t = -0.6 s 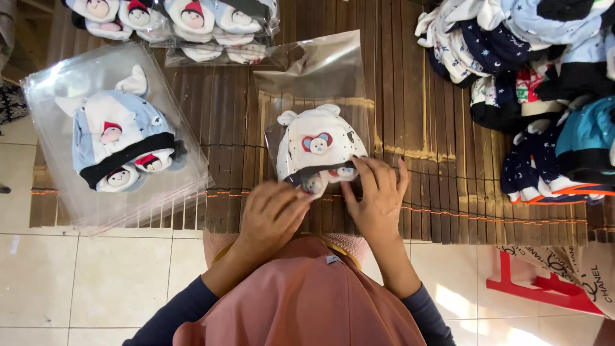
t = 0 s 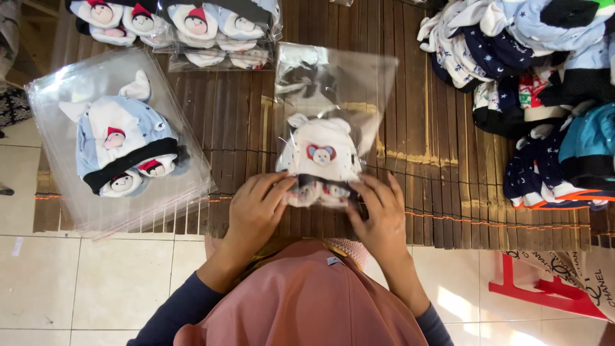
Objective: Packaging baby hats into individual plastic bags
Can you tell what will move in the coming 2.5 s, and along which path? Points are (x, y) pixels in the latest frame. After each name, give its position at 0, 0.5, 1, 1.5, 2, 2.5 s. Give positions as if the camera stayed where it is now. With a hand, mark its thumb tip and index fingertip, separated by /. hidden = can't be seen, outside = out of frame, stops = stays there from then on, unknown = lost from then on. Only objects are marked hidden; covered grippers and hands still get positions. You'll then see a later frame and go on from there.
white baby hat set in a clear plastic bag: (322, 154) (326, 156) (319, 132) (320, 127) (322, 128) (365, 115)
left hand: (288, 189)/(295, 176) (301, 198)/(304, 190) (301, 198)/(305, 192) (295, 184)/(288, 159) (291, 178)/(287, 167) (296, 122)/(309, 84)
right hand: (345, 200)/(351, 179) (301, 230)/(304, 204) (298, 197)/(301, 165) (355, 208)/(365, 185) (360, 168)/(366, 150) (448, 141)/(443, 118)

